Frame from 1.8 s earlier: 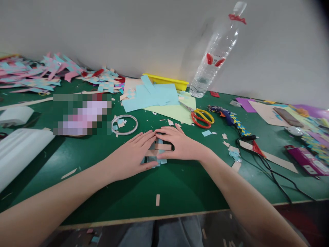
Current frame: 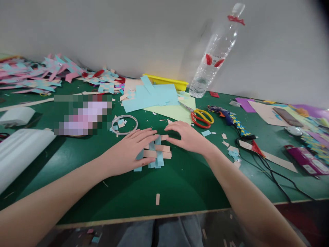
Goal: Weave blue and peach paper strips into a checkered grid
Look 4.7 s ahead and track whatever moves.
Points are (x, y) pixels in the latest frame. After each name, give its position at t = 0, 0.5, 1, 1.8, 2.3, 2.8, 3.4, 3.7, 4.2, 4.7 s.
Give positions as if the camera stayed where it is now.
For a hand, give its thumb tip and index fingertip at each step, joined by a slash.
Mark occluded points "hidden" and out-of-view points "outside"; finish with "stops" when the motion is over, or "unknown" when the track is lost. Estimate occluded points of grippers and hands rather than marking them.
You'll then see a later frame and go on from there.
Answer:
left hand: (155, 160)/(160, 137) (156, 167)/(164, 145) (154, 167)/(163, 145) (152, 168)/(154, 165) (151, 165)/(152, 166) unknown
right hand: (165, 140)/(163, 132) (162, 161)/(164, 143) (164, 157)/(166, 143) (159, 178)/(160, 172) (161, 175)/(165, 170) (163, 167)/(169, 166) (168, 149)/(166, 146) (165, 152)/(164, 149) (165, 151)/(162, 147) (168, 147)/(166, 148)

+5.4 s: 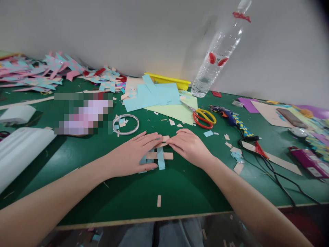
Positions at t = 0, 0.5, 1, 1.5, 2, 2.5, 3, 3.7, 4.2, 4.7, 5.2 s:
woven blue and peach paper strip grid: (154, 152) (151, 154) (150, 153) (149, 154) (148, 153) (150, 142) (155, 148) (152, 154) stops
left hand: (158, 165)/(164, 141) (155, 168)/(162, 142) (146, 152)/(147, 133) (147, 156)/(151, 133) (147, 148)/(149, 122) (146, 143)/(147, 133) (138, 133)/(146, 129) (150, 163)/(154, 152) (147, 166)/(154, 154) (147, 161)/(147, 160) (148, 154)/(142, 150)
right hand: (171, 144)/(167, 144) (172, 148)/(164, 147) (174, 138)/(168, 139) (159, 143)/(159, 132) (163, 146)/(161, 131) (160, 148)/(160, 139) (163, 149)/(160, 155) (160, 161)/(157, 155) (159, 160)/(155, 157) (158, 160)/(157, 158) (162, 146)/(159, 145)

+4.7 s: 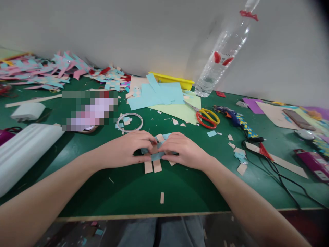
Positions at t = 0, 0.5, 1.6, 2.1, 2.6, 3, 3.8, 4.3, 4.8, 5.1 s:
left hand: (152, 158)/(151, 158) (153, 151)/(146, 148) (154, 162)/(142, 163) (152, 157)/(145, 156) (153, 157)/(148, 156) (154, 157)/(145, 158) (153, 155)/(143, 160) stops
right hand: (162, 158)/(160, 156) (166, 144)/(163, 144) (153, 149)/(152, 149) (157, 146)/(159, 145) (156, 145)/(159, 144) (157, 142)/(158, 144) (160, 138)/(158, 136) (161, 141)/(155, 141) (160, 142)/(160, 142) (160, 141)/(161, 142)

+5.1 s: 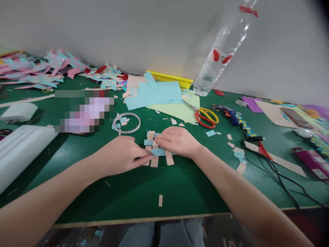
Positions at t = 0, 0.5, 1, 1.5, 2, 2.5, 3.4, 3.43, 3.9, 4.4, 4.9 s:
left hand: (151, 157)/(140, 163) (151, 156)/(142, 164) (149, 147)/(141, 153) (148, 148)/(144, 148) (148, 148)/(145, 145) (146, 146)/(144, 141) (154, 157)/(148, 154) stops
right hand: (158, 142)/(159, 143) (159, 141)/(157, 142) (160, 142)/(158, 144) (158, 142)/(158, 145) (157, 142)/(160, 146) (159, 144)/(157, 146) (160, 145)/(156, 146) (160, 145)/(156, 147) (157, 158)/(157, 150) (155, 162)/(158, 149) (156, 148)/(157, 145)

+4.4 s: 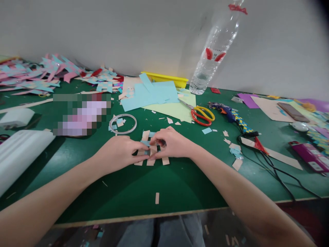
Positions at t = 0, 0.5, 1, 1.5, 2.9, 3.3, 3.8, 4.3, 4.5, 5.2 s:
right hand: (150, 161)/(153, 149) (151, 148)/(152, 145) (150, 140)/(153, 143) (150, 138)/(155, 144) (150, 139)/(155, 146) (150, 138)/(157, 146) (150, 138)/(157, 146) (149, 141)/(155, 147) (149, 144)/(150, 137) (149, 147)/(157, 140)

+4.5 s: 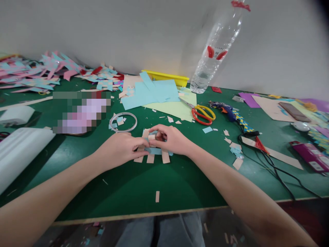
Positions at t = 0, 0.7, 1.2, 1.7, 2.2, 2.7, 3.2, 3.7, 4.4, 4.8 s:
left hand: (150, 151)/(144, 149) (150, 151)/(144, 150) (149, 150)/(144, 149) (149, 151)/(143, 150) (150, 151)/(150, 138) (150, 150)/(151, 138) (149, 151)/(150, 137) (150, 152)/(146, 147) (152, 156)/(147, 148) (150, 152)/(145, 150)
right hand: (150, 142)/(150, 135) (149, 145)/(157, 138) (149, 142)/(153, 147) (149, 144)/(158, 151) (151, 148)/(160, 151) (150, 141)/(156, 148) (153, 146)/(160, 150) (149, 145)/(164, 147) (154, 141)/(154, 143) (153, 143)/(153, 146)

